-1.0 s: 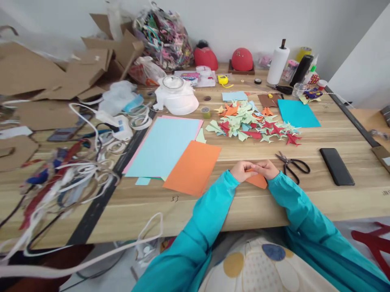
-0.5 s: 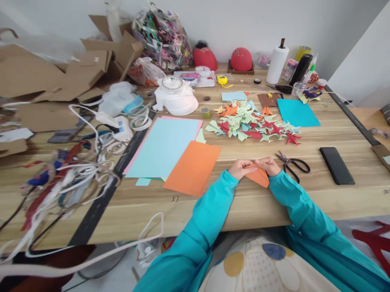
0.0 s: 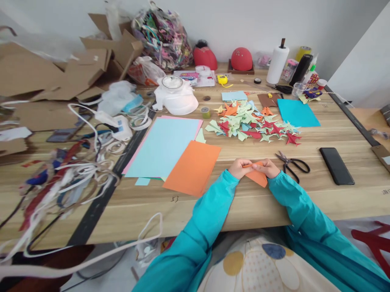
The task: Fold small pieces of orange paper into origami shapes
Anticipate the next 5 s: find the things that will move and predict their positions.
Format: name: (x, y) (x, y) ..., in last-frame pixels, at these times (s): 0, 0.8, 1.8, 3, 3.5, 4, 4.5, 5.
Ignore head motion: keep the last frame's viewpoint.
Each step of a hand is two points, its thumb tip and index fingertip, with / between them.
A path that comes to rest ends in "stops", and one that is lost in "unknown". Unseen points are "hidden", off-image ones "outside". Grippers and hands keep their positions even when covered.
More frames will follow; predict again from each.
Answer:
small folded orange paper: (258, 175) (257, 169) (254, 173) (251, 170) stops
left hand: (258, 169)/(253, 171) (252, 160)/(250, 164) (254, 163)/(251, 166) (253, 160)/(246, 167) (254, 165)/(245, 166) (251, 156)/(249, 156) (254, 162)/(253, 157) (253, 162)/(252, 157)
right hand: (253, 167)/(254, 173) (256, 160)/(253, 165) (251, 170)/(257, 173) (253, 163)/(255, 166) (253, 161)/(255, 165) stops

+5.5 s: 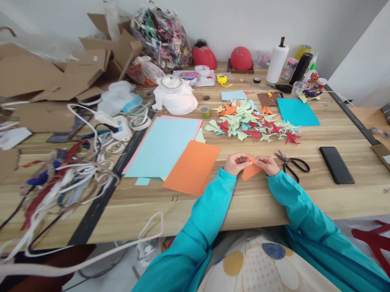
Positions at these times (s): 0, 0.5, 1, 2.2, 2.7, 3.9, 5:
right hand: (254, 162)/(254, 165) (254, 162)/(255, 167) (254, 163)/(253, 167) (253, 165)/(255, 168) (255, 164)/(255, 163) (254, 162)/(256, 157) (255, 160)/(256, 158)

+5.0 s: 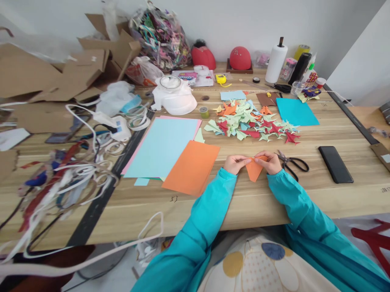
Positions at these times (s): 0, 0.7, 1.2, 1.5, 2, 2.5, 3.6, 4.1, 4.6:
left hand: (253, 161)/(251, 159) (253, 162)/(251, 161) (250, 158)/(249, 160) (250, 158)/(248, 162) (252, 161)/(250, 162) (254, 164)/(251, 167) (255, 166)/(252, 169) (253, 164)/(251, 167) (255, 165)/(253, 166)
right hand: (255, 160)/(255, 158) (253, 161)/(255, 159) (254, 159)/(257, 157) (254, 160)/(256, 157) (256, 158)/(256, 158) (251, 163)/(253, 167) (251, 165)/(263, 171) (249, 168)/(260, 171) (249, 170)/(262, 170)

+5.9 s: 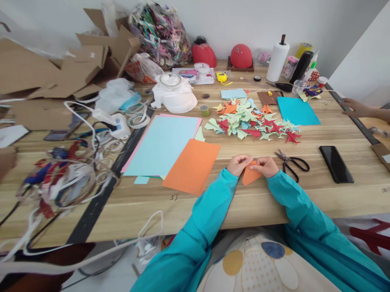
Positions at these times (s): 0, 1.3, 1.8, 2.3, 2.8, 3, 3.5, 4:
small folded orange paper: (251, 173) (250, 170) (249, 170) (250, 170) (249, 169) (250, 166) (251, 165) (252, 156)
left hand: (253, 159)/(251, 163) (253, 159)/(251, 163) (253, 159)/(250, 163) (251, 158)/(248, 164) (251, 156)/(248, 163) (252, 157)/(250, 160) (251, 157)/(248, 159) (246, 153)/(245, 151)
right hand: (249, 168)/(261, 169) (251, 164)/(259, 169) (252, 164)/(256, 169) (252, 165)/(262, 169) (252, 164)/(260, 169) (253, 160)/(257, 166) (254, 158)/(256, 162) (250, 165)/(247, 159)

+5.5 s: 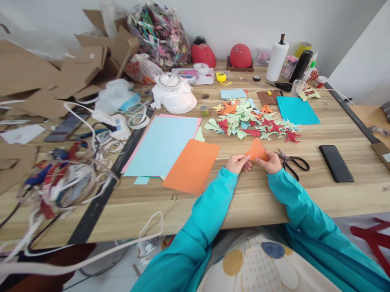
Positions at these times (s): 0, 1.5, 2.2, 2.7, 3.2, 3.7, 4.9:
small folded orange paper: (257, 152) (257, 152) (257, 152) (253, 153) (252, 151) (253, 152) (249, 156)
left hand: (252, 155)/(251, 164) (254, 158)/(253, 163) (253, 157)/(252, 164) (253, 161)/(252, 166) (251, 158)/(251, 162) (254, 164)/(253, 165) (256, 166)/(255, 164)

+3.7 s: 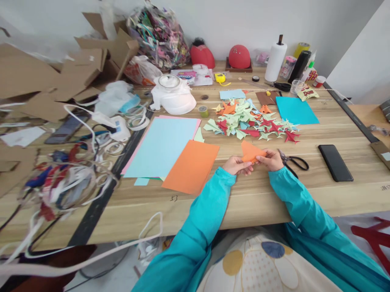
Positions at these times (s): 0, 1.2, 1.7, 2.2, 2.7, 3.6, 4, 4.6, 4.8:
right hand: (257, 158)/(258, 155) (251, 163)/(253, 163) (255, 155)/(255, 163) (254, 157)/(255, 163) (251, 162)/(254, 165) (254, 157)/(257, 162) (253, 157)/(257, 163) (254, 156)/(255, 164) (252, 159)/(254, 164)

